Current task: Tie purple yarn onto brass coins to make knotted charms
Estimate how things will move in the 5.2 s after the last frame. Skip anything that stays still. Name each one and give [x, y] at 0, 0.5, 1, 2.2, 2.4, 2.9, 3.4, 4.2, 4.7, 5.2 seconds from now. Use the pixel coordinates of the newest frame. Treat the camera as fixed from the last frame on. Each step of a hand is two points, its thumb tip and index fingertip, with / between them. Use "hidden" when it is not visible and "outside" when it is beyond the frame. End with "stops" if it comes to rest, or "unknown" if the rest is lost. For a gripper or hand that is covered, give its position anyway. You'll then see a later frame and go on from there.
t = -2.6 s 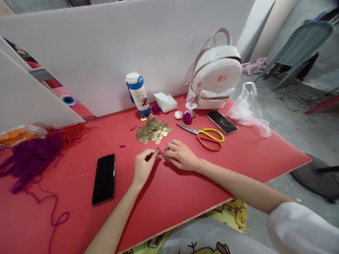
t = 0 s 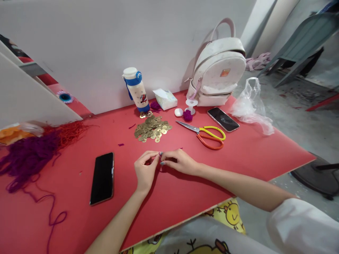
brass coin charm with purple yarn: [160, 156] [163, 154] [164, 154] [164, 158] [164, 156] [164, 155] [161, 153] [162, 155] [167, 159] [165, 157]
left hand: [159, 155]/[161, 156] [162, 154]/[165, 154] [163, 155]/[165, 155] [163, 157]/[166, 158] [162, 156]/[165, 157] [162, 156]/[165, 157] [159, 155]/[161, 154] [162, 157]/[163, 157] [166, 161]/[168, 161] [164, 158]/[161, 156]
right hand: [162, 163]/[162, 166] [168, 148]/[168, 152] [167, 149]/[168, 155] [164, 155]/[167, 155] [165, 153]/[167, 152] [169, 144]/[170, 145] [165, 152]/[166, 152] [162, 162]/[161, 162] [165, 158]/[165, 160] [168, 146]/[170, 157]

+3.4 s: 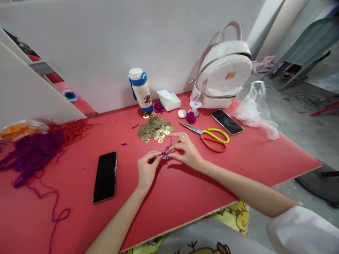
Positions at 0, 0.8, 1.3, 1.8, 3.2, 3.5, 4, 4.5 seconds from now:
brass coin charm with purple yarn: [164, 154] [165, 155] [170, 160] [168, 157] [165, 156] [169, 162] [168, 161] [168, 159]
left hand: [162, 155]/[164, 155] [165, 157]/[166, 157] [170, 161]/[171, 162] [167, 158]/[164, 157] [165, 157]/[166, 158] [167, 162]/[169, 165] [166, 158]/[168, 161] [167, 158]/[168, 162]
right hand: [169, 153]/[169, 153] [165, 163]/[164, 163] [168, 158]/[167, 160] [172, 147]/[174, 158] [169, 157]/[167, 160] [168, 155]/[168, 159] [167, 156]/[172, 160] [180, 133]/[183, 141]

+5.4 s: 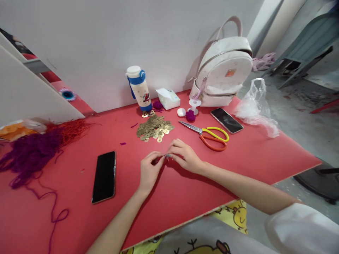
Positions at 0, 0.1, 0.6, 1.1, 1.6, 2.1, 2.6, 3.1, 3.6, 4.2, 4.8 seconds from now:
left hand: [165, 156]/[167, 157] [165, 156]/[168, 156] [165, 156]/[168, 156] [164, 156]/[168, 157] [166, 157]/[168, 159] [165, 156]/[168, 156] [164, 156]/[167, 156] [162, 155]/[164, 155] [165, 157]/[166, 157] [170, 162]/[170, 164] [167, 158]/[163, 156]
right hand: [169, 154]/[167, 159] [170, 149]/[169, 155] [171, 147]/[169, 154] [167, 152]/[167, 153] [166, 157]/[168, 157] [169, 148]/[171, 150] [169, 156]/[169, 157] [176, 140]/[174, 138] [165, 161]/[165, 162] [166, 160]/[167, 162] [167, 156]/[166, 154]

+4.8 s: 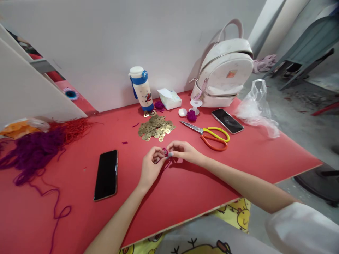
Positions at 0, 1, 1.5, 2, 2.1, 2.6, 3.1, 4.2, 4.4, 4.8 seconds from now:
left hand: [168, 157]/[165, 155] [168, 157]/[163, 153] [168, 156]/[163, 153] [166, 155]/[167, 156] [165, 153]/[165, 155] [164, 154]/[164, 156] [163, 152]/[163, 156] [163, 155]/[165, 157] [168, 158]/[169, 162] [166, 157]/[167, 160]
right hand: [168, 154]/[167, 152] [166, 160]/[168, 155] [170, 154]/[174, 156] [177, 135]/[179, 137] [178, 135]/[180, 135] [164, 162]/[163, 159] [168, 157]/[168, 160] [165, 161]/[168, 159] [175, 142]/[177, 151] [179, 132]/[176, 140]

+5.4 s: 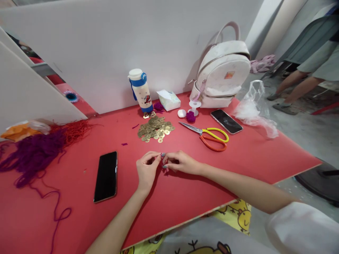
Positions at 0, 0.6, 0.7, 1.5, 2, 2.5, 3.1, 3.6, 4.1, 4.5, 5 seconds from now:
right hand: [164, 166]/[164, 167] [164, 163]/[170, 162] [164, 164]/[169, 160] [171, 150]/[169, 154] [172, 149]/[170, 155] [167, 154]/[167, 154] [168, 151]/[171, 152] [172, 148]/[168, 149] [174, 144]/[170, 143] [166, 159]/[166, 157] [166, 159]/[167, 159]

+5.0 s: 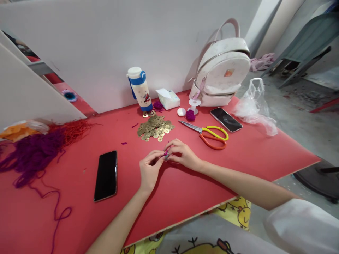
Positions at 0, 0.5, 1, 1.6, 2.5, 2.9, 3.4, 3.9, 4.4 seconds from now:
brass coin charm with purple yarn: [166, 154] [175, 160] [175, 159] [168, 157] [167, 156] [162, 152] [163, 152] [170, 161] [166, 157]
left hand: [165, 156]/[167, 155] [175, 164]/[178, 165] [171, 162]/[175, 163] [166, 157]/[165, 157] [167, 156]/[168, 155] [162, 151]/[163, 152] [162, 153]/[163, 155] [167, 160]/[169, 161] [162, 155]/[164, 156]
right hand: [166, 158]/[167, 158] [167, 159]/[169, 163] [166, 157]/[166, 157] [175, 144]/[178, 157] [181, 131]/[179, 140] [183, 129]/[180, 123] [164, 159]/[165, 161] [168, 151]/[169, 157] [167, 161]/[168, 162]

